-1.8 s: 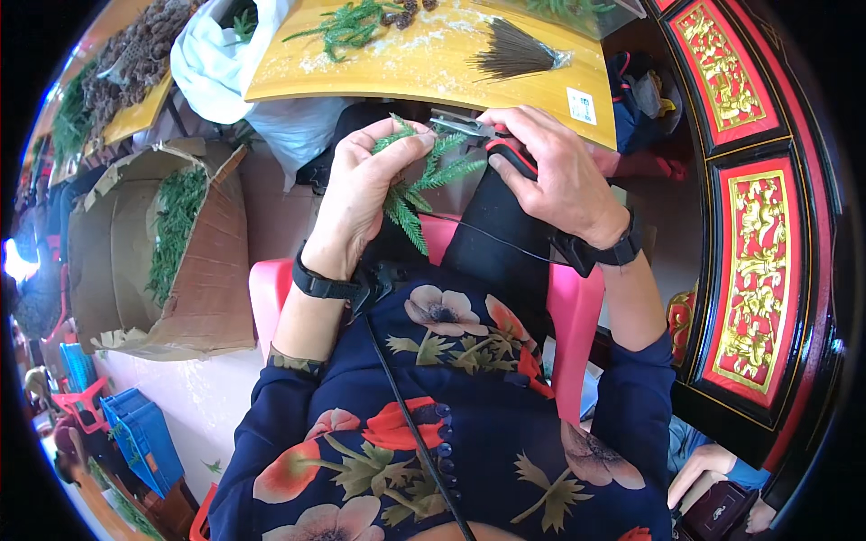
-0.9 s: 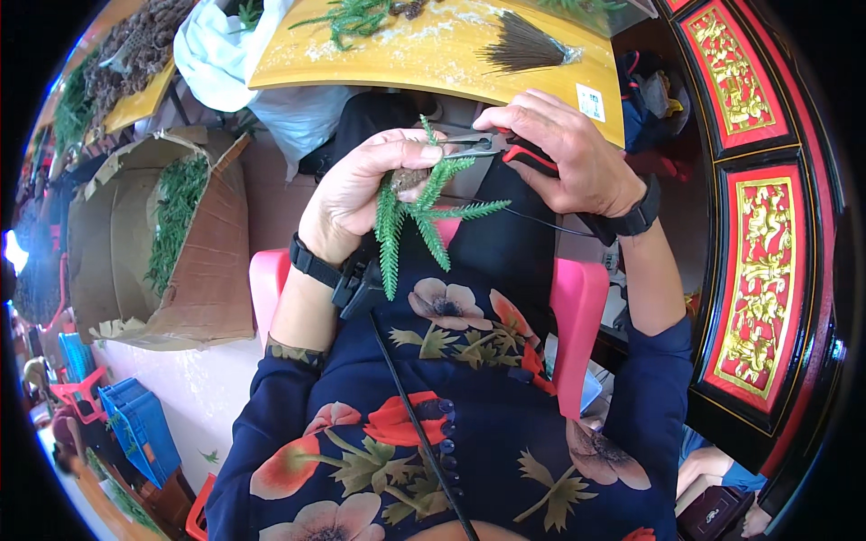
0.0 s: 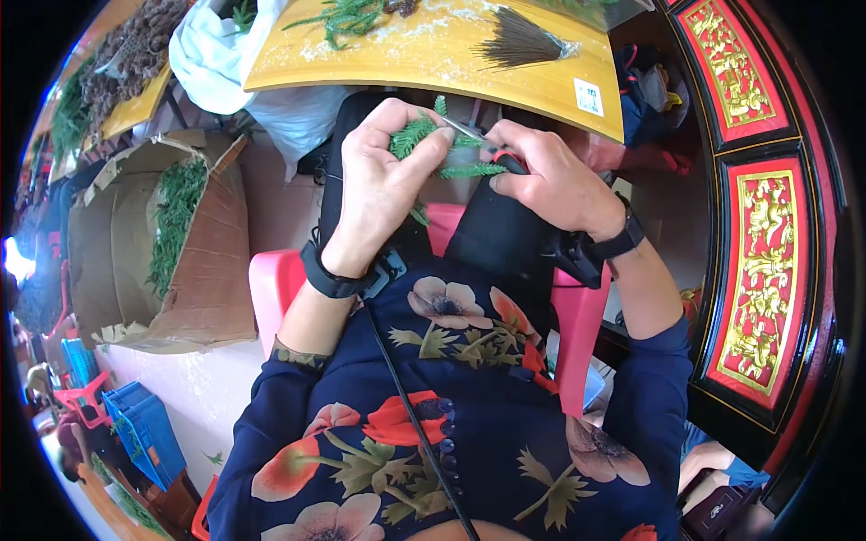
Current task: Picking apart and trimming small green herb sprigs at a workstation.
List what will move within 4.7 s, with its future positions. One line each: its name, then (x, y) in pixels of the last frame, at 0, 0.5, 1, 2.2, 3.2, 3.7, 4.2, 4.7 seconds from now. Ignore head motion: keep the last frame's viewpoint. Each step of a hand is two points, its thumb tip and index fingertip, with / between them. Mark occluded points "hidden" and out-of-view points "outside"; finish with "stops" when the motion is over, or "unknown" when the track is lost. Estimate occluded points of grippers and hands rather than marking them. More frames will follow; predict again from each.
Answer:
green sprig with pine cone: (426, 149) (422, 197) (420, 184) (403, 164) (415, 205) (406, 134) (406, 137) (407, 174)
red and black pliers: (490, 147) (498, 142) (495, 137) (502, 142) (488, 140) (480, 140) (473, 138) (481, 131)
left hand: (446, 138)/(446, 132) (433, 149)/(442, 147) (433, 140)/(443, 141) (406, 109)/(412, 112) (417, 149)/(431, 165) (427, 125)/(423, 116) (414, 115)/(415, 111) (403, 119)/(412, 117)
right hand: (505, 175)/(496, 145) (510, 155)/(484, 110) (508, 161)/(481, 116) (502, 173)/(499, 159) (498, 136)/(482, 108) (494, 174)/(489, 163) (479, 169)/(479, 160) (496, 149)/(490, 124)

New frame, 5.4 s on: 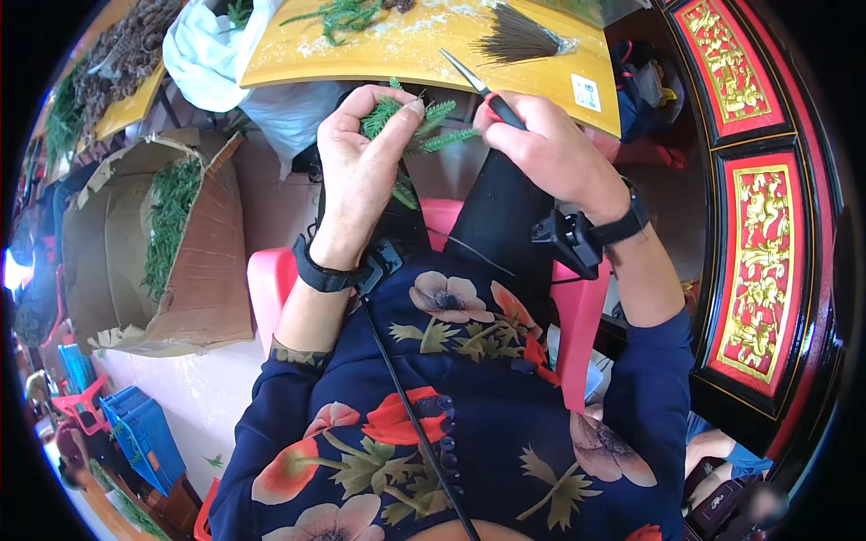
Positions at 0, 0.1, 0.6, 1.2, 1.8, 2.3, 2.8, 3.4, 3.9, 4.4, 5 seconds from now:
green sprig with pine cone: (409, 133) (407, 132) (411, 155) (405, 187) (419, 157) (418, 148) (416, 147) (409, 132) (416, 141) (417, 142) (410, 143)
red and black pliers: (489, 97) (482, 114) (475, 132) (488, 124) (496, 112) (484, 128) (484, 126) (477, 129) (476, 125) (476, 124) (443, 97)
left hand: (417, 110)/(417, 107) (416, 106)/(416, 103) (410, 105)/(414, 101) (412, 126)/(427, 115) (435, 113)/(434, 110) (420, 108)/(425, 102) (415, 110)/(424, 99) (407, 104)/(411, 96) (414, 108)/(419, 99) (414, 106)/(420, 97) (392, 103)/(405, 96)
right hand: (484, 136)/(487, 132) (481, 147)/(485, 141) (486, 153)/(490, 134) (503, 141)/(492, 108) (505, 143)/(501, 134) (497, 156)/(495, 143) (498, 154)/(496, 141) (490, 154)/(493, 143) (481, 148)/(489, 141) (479, 147)/(490, 136) (482, 95)/(489, 86)

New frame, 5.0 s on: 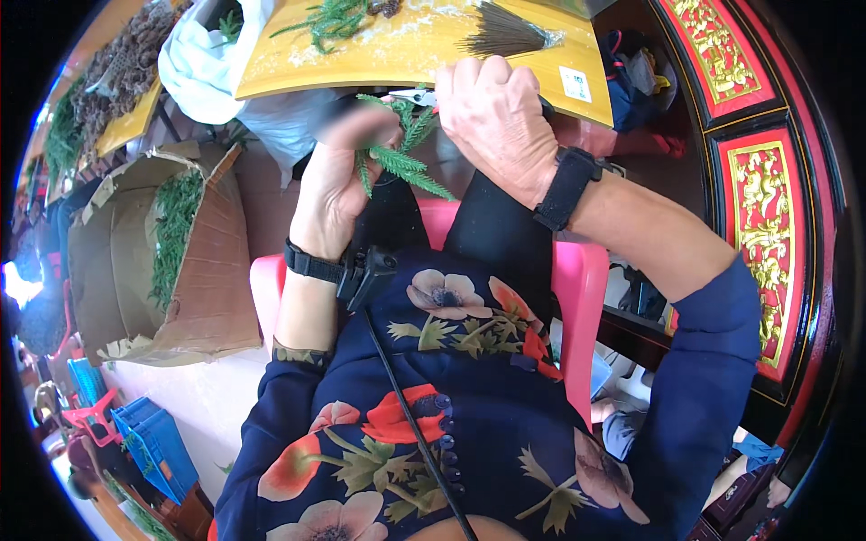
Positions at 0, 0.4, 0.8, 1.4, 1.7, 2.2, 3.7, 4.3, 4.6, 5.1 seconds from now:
green sprig with pine cone: (401, 146) (393, 122) (410, 122) (418, 136) (418, 139) (418, 142) (406, 145) (400, 123) (396, 111) (391, 109)
red and black pliers: (430, 99) (461, 95) (457, 107) (466, 116) (462, 118) (465, 122) (481, 113) (474, 120) (473, 116) (463, 119)
left hand: (381, 108)/(394, 100) (383, 107)/(381, 83) (397, 109)/(397, 81) (405, 113)/(413, 93) (405, 115)/(413, 98) (407, 118)/(417, 99) (395, 104)/(412, 91) (419, 117)/(400, 81) (416, 114)/(384, 71) (413, 116)/(378, 71)
right hand: (468, 94)/(474, 85) (479, 116)/(487, 96) (479, 135)/(472, 123) (486, 141)/(482, 130) (483, 148)/(490, 137) (490, 152)/(498, 135) (496, 140)/(495, 117) (490, 149)/(491, 123) (488, 146)/(489, 115) (475, 149)/(479, 119)

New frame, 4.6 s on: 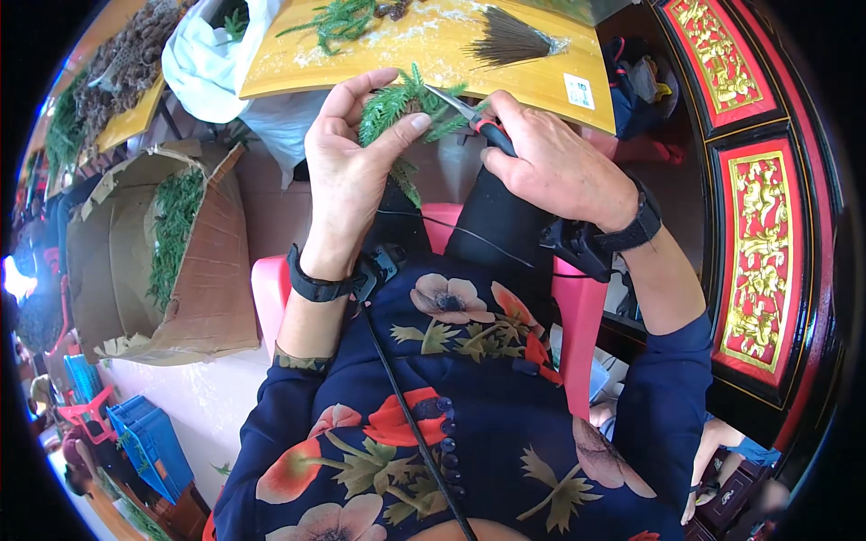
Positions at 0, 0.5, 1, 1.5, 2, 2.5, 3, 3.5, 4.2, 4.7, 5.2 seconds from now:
green sprig with pine cone: (403, 115) (398, 113) (418, 137) outside outside hidden hidden hidden hidden hidden hidden
red and black pliers: (480, 122) (471, 124) (479, 128) outside outside (563, 72) (572, 63) stops
thin brown wire: hidden hidden hidden hidden hidden hidden hidden hidden hidden (523, 79) (500, 98)
left hand: (425, 119)/(394, 74) (422, 120)/(388, 74) (419, 122)/(411, 94) (412, 118)/(383, 83) (410, 127)/(416, 96) (126, 339)/(478, 155) (88, 206)/(342, 114) (356, 84)/(391, 99) (366, 82)/(366, 88) (449, 112)/(439, 48) (457, 151)/(478, 86)
right hand: (494, 152)/(496, 121) (482, 155)/(486, 125) (493, 155)/(498, 125) outside outside (549, 84)/(561, 72) (559, 71)/(569, 56) (507, 89)/(503, 63) (497, 104)/(499, 83) (497, 108)/(497, 102) (515, 84)/(519, 82)

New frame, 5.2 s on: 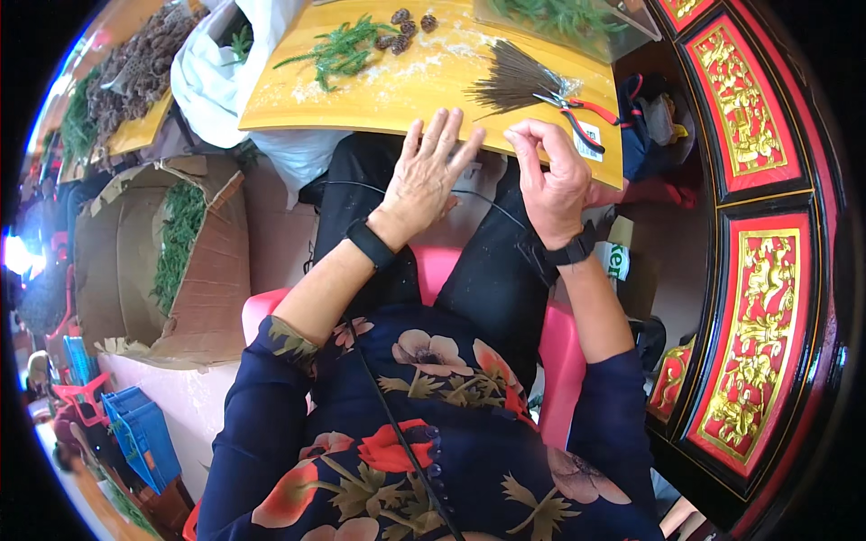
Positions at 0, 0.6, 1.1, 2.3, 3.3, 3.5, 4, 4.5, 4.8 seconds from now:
small brown pine cone: (401, 43) (401, 43) (401, 43) (465, 149) (425, 185) (428, 188) (440, 195) (429, 197) (400, 183)
thin brown wire: (497, 150) (488, 158) (481, 164) (492, 130) (444, 208) (447, 206) (456, 201) (444, 202) (427, 196)
left hand: (454, 196)/(479, 130) (414, 91)/(409, 72) (350, 42)/(346, 23) (449, 167)/(456, 152) (400, 188)/(426, 163) (400, 191)/(427, 159) (417, 189)/(441, 163) (403, 185)/(429, 168) (374, 171)/(407, 157)
right hand: (514, 136)/(518, 134) (506, 167)/(499, 172) (489, 179)/(476, 170) (483, 160)/(484, 141) (459, 211)/(458, 202) (463, 209)/(468, 202) (466, 204)/(474, 202) (459, 209)/(463, 206) (456, 212)/(461, 208)

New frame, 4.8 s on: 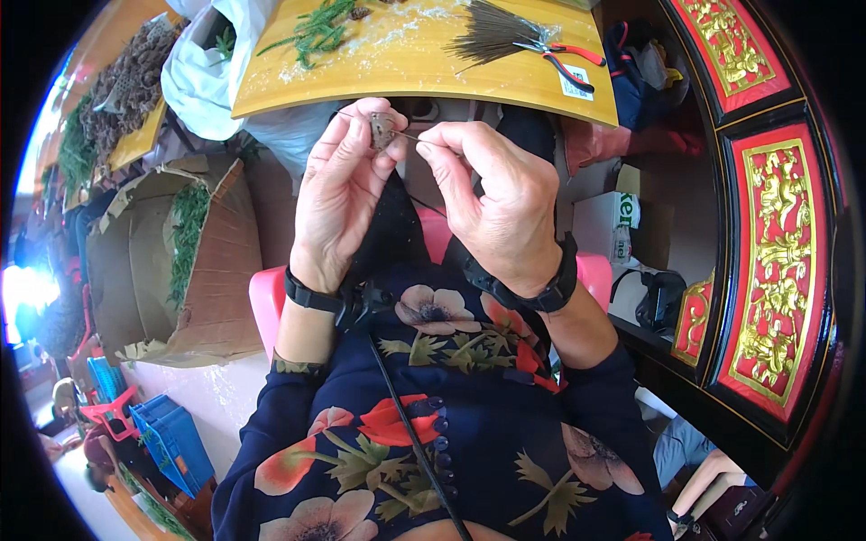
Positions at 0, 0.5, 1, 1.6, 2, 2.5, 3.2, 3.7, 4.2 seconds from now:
small brown pine cone: (380, 130) (383, 142) (391, 149) (399, 161) (398, 158) (414, 180) (426, 173) (417, 166) (411, 175)
thin brown wire: (406, 135) (404, 140) (411, 143) (421, 145) (422, 145) (400, 156) (433, 135) hidden hidden
left hand: (352, 119)/(383, 103) (345, 134)/(392, 115) (358, 138)/(402, 123) (376, 147)/(409, 137) (377, 152)/(412, 113) (405, 169)/(437, 164) (420, 157)/(446, 171) (414, 152)/(428, 166) (411, 159)/(422, 173)
right hand: (438, 146)/(440, 141) (441, 145)/(440, 138) (439, 144)/(435, 132) (458, 133)/(453, 122) (458, 130)/(435, 129) (448, 142)/(434, 138) (430, 146)/(422, 143) (439, 152)/(438, 146) (446, 158)/(430, 148)

